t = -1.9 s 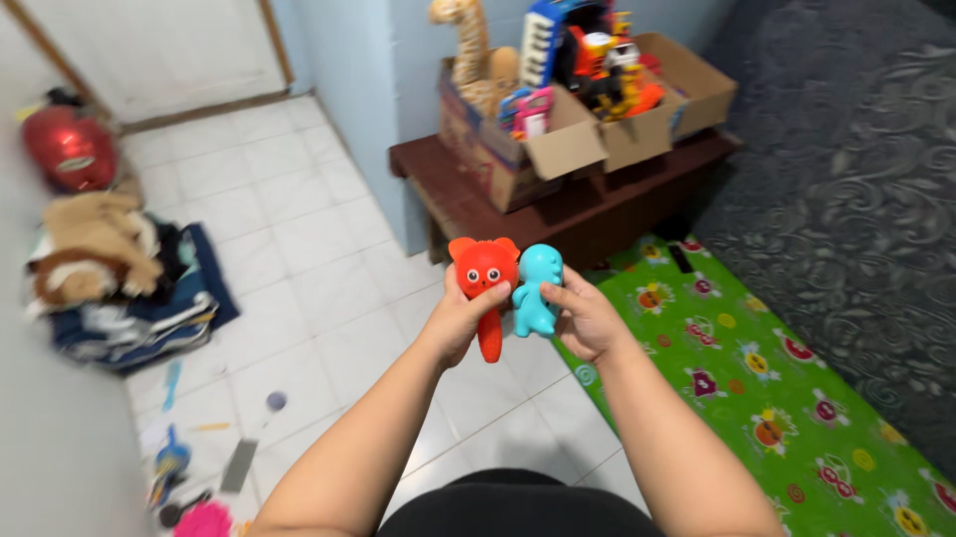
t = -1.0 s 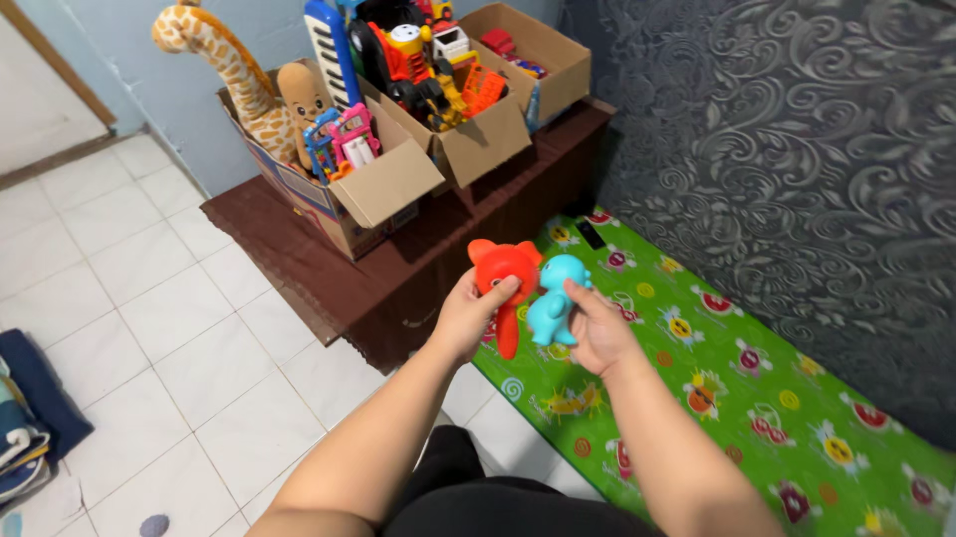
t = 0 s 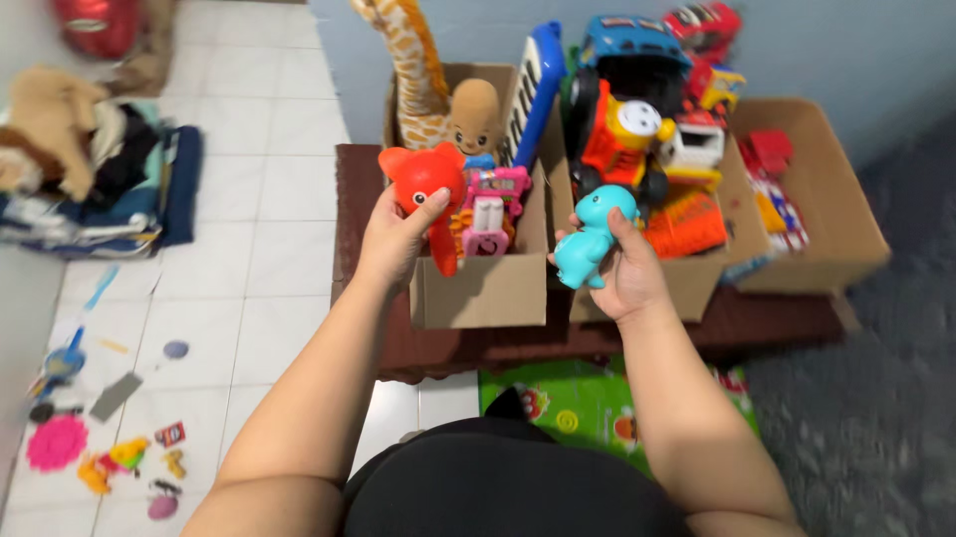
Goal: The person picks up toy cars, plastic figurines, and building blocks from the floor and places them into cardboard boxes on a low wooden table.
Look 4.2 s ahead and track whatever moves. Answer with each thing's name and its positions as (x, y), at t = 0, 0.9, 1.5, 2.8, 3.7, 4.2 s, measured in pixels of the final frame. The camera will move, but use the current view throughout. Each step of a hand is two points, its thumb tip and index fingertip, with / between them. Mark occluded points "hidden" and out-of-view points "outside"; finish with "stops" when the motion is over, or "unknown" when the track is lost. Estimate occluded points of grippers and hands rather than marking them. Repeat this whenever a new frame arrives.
red cat-faced rattle toy: (429, 185) (447, 189) (453, 208) (440, 255) hidden hidden
turquoise dinosaur figurine: (593, 237) (504, 191) (465, 251) (443, 281) hidden hidden
left hand: (439, 195)/(437, 181) (461, 204)/(426, 160) (444, 226)/(440, 181) (381, 252)/(364, 236) outside outside
right hand: (619, 211)/(588, 209) (508, 206)/(505, 162) (473, 256)/(473, 232) (432, 239)/(444, 220) (128, 486)/(131, 451) outside

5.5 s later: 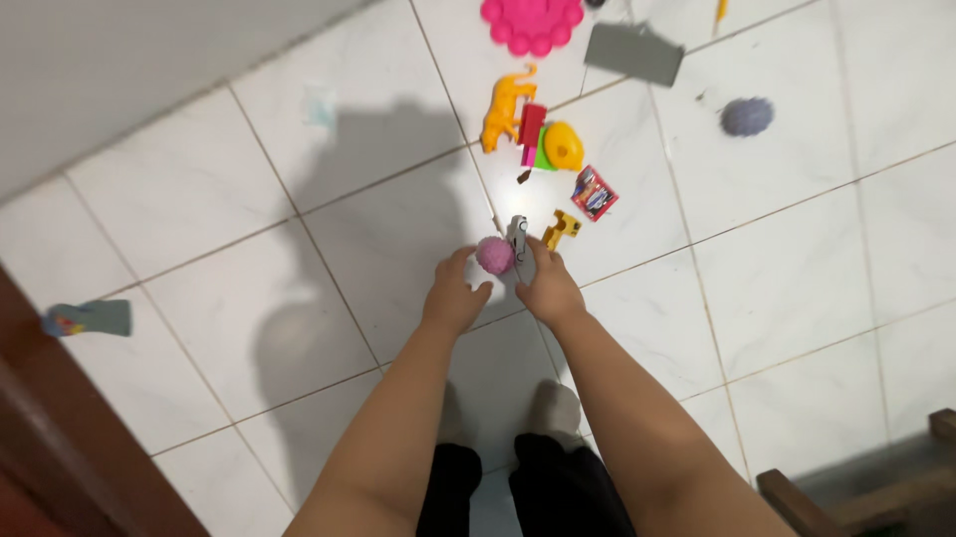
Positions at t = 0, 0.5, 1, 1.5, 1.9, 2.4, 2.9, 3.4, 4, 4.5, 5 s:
pink spiky ball: (494, 254) (496, 267) (511, 416) hidden hidden hidden hidden hidden hidden hidden hidden
white toy car: (518, 237) (520, 253) (650, 372) hidden hidden hidden hidden hidden hidden hidden hidden
left hand: (487, 282)/(469, 252) (501, 286)/(493, 246) (546, 498)/(492, 332) unknown
right hand: (517, 289)/(530, 235) (511, 278)/(515, 241) (599, 490)/(646, 378) unknown

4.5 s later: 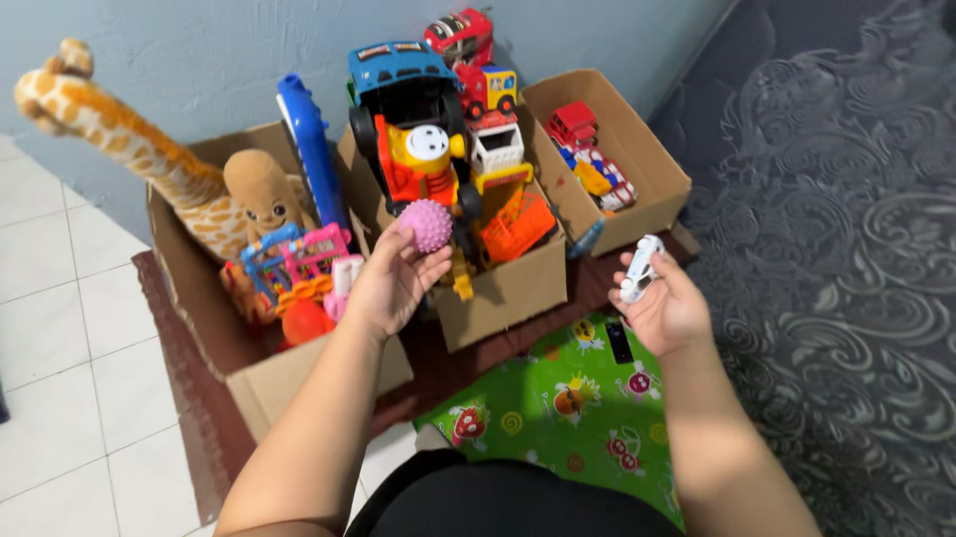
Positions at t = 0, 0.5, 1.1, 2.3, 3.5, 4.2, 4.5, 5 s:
pink spiky ball: (424, 225) (380, 210) (333, 267) (329, 270) hidden hidden hidden hidden
white toy car: (641, 268) (553, 204) (520, 213) hidden hidden (550, 238) stops
left hand: (406, 230)/(420, 211) (371, 203)/(376, 187) (331, 259)/(324, 243) (285, 322)/(267, 302) outside (474, 514)/(437, 490) (595, 466)/(562, 437) (771, 412)/(737, 385)
right hand: (659, 256)/(644, 247) (556, 219)/(552, 178) (535, 217)/(515, 197) (340, 284)/(298, 249) (340, 386)/(292, 362) (579, 407)/(556, 365) (703, 409)/(685, 369) (872, 411)/(857, 371)

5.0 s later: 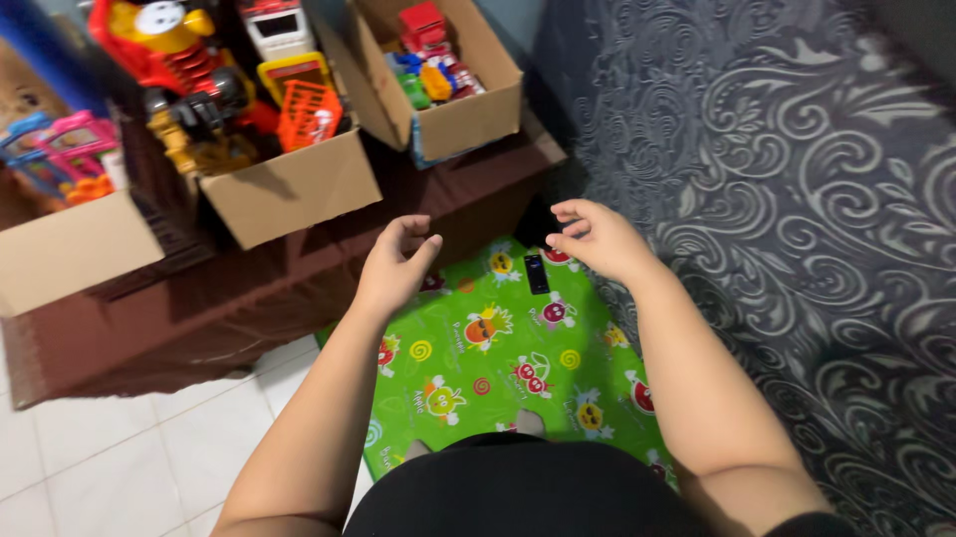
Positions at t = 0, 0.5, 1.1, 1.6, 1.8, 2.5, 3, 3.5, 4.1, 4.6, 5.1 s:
small cardboard box of little toy trucks: (436, 72) (436, 72) (436, 72) (436, 72) (459, 47) (468, 49) (472, 21) outside outside outside hidden
left hand: (438, 239)/(425, 222) (589, 213)/(569, 198) (545, 150)/(526, 141) (456, 74)/(438, 66) (450, 75)/(429, 68) (451, 90)/(436, 84) (450, 75)/(433, 77) (390, 129)/(355, 124) (403, 129)/(364, 115) (383, 197)/(333, 200) (323, 493)/outside
right hand: (554, 243)/(558, 212) (690, 215)/(687, 188) (638, 137)/(633, 115) (554, 60)/(552, 43) (538, 38)/(541, 24) (519, 40)/(523, 29) (513, 22)/outside (407, 93)/(375, 83) (407, 86)/(393, 79) (360, 82)/(332, 74) (283, 349)/(243, 348)

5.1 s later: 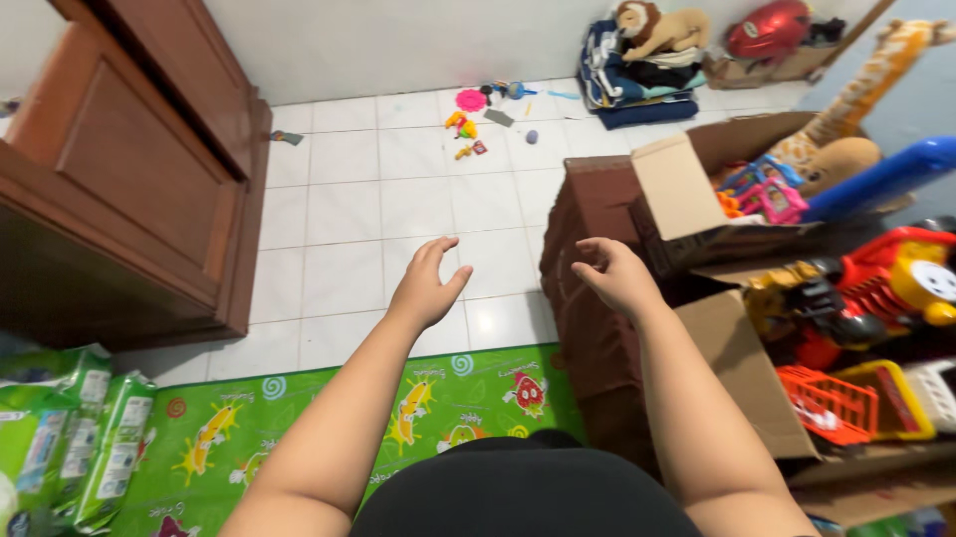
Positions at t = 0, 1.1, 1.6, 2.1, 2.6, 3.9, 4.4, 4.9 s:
yellow rubber duck: (469, 128) (469, 128) (469, 128) (469, 128) (469, 128) (507, 45) outside outside
lavender spiky ball: (532, 137) (532, 137) (532, 137) (532, 137) (532, 137) (531, 44) outside outside
left hand: (469, 272)/(455, 241) (420, 32)/(410, 28) outside outside (474, 54)/(470, 57) (508, 25)/(507, 27) outside outside
right hand: (574, 268)/(581, 245) (529, 29)/(536, 25) outside (522, 23)/(531, 29) (524, 62)/(531, 69) (535, 25)/(537, 26) outside outside

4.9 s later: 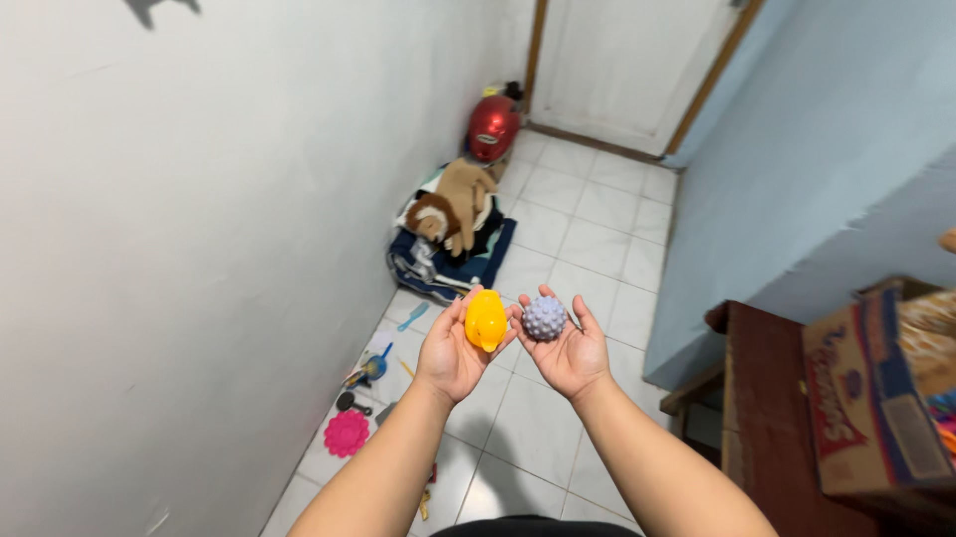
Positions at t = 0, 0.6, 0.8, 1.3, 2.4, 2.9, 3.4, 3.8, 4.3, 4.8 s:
yellow rubber duck: (485, 321) (666, 413) (790, 474) outside outside outside outside hidden hidden hidden
lavender spiky ball: (544, 318) (744, 449) (880, 527) outside outside hidden hidden hidden hidden hidden
left hand: (456, 300)/(482, 285) (644, 382)/(671, 373) (765, 433)/(796, 430) outside outside outside outside/(941, 425) (867, 512)/(842, 480) outside outside
right hand: (579, 296)/(542, 287) (811, 450)/(759, 415) outside/(900, 493) outside outside outside outside outside/(943, 411) outside/(728, 531) outside/(529, 532)

